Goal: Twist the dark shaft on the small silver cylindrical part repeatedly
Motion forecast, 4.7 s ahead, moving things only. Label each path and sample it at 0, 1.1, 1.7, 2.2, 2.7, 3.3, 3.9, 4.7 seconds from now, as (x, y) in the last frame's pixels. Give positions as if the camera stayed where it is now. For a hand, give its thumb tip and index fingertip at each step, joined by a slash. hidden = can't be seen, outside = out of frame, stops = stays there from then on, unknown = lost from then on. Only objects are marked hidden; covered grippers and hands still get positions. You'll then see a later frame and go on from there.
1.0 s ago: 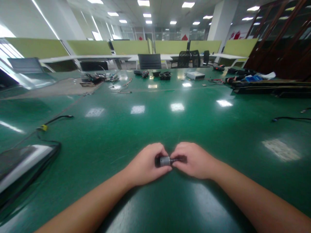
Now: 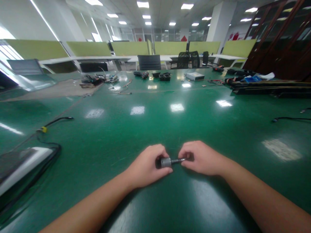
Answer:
right hand: (184, 163)/(181, 162) (194, 157)/(190, 155) (174, 166)/(173, 164) (176, 166)/(174, 164) (177, 166)/(174, 163) (178, 165)/(175, 163) (181, 165)/(177, 163) (184, 165)/(180, 163)

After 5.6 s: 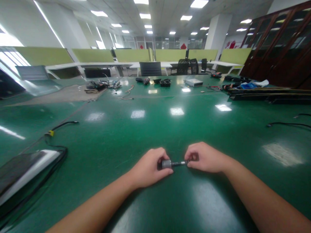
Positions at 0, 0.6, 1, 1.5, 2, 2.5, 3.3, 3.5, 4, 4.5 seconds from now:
right hand: (190, 165)/(187, 163) (175, 166)/(173, 165) (175, 167)/(173, 165) (177, 166)/(175, 165) (180, 165)/(178, 164) (183, 165)/(181, 163) (192, 161)/(189, 159) (190, 163)/(188, 161) (178, 168)/(174, 165) (178, 167)/(175, 165)

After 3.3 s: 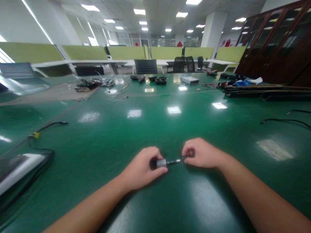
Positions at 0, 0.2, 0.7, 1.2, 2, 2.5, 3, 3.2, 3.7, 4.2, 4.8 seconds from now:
right hand: (187, 161)/(184, 158) (185, 162)/(183, 161) (173, 169)/(169, 166) (173, 168)/(170, 165) (175, 166)/(173, 166) (177, 166)/(175, 166) (179, 165)/(177, 166) (181, 165)/(178, 165) (190, 162)/(186, 161) (182, 166)/(180, 164) (172, 168)/(170, 167)

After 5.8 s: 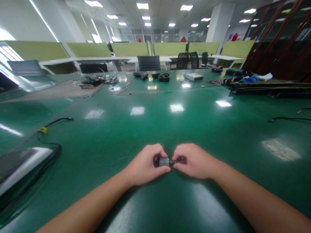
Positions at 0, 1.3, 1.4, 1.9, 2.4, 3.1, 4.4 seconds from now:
right hand: (176, 166)/(176, 165) (185, 162)/(182, 162) (185, 162)/(183, 162) (194, 156)/(191, 156) (188, 160)/(185, 160) (174, 165)/(171, 163) (172, 166)/(171, 164)

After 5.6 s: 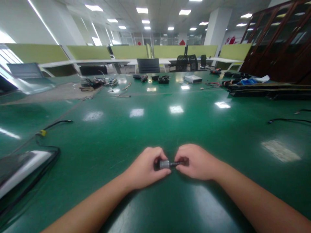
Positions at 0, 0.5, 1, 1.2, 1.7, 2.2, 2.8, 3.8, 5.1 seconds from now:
right hand: (179, 167)/(178, 166) (183, 166)/(181, 166) (189, 163)/(187, 163) (186, 164)/(184, 163) (172, 166)/(168, 163) (173, 166)/(170, 164) (175, 165)/(172, 164) (182, 163)/(180, 162) (178, 166)/(175, 164)

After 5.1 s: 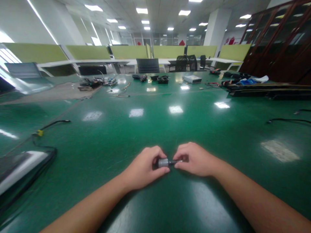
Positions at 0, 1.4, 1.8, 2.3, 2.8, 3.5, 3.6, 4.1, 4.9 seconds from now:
right hand: (176, 166)/(174, 164) (175, 167)/(174, 166) (178, 166)/(177, 165) (185, 165)/(182, 164) (186, 164)/(184, 163) (175, 168)/(171, 164) (175, 168)/(171, 165) (173, 166)/(172, 165) (176, 166)/(174, 164)

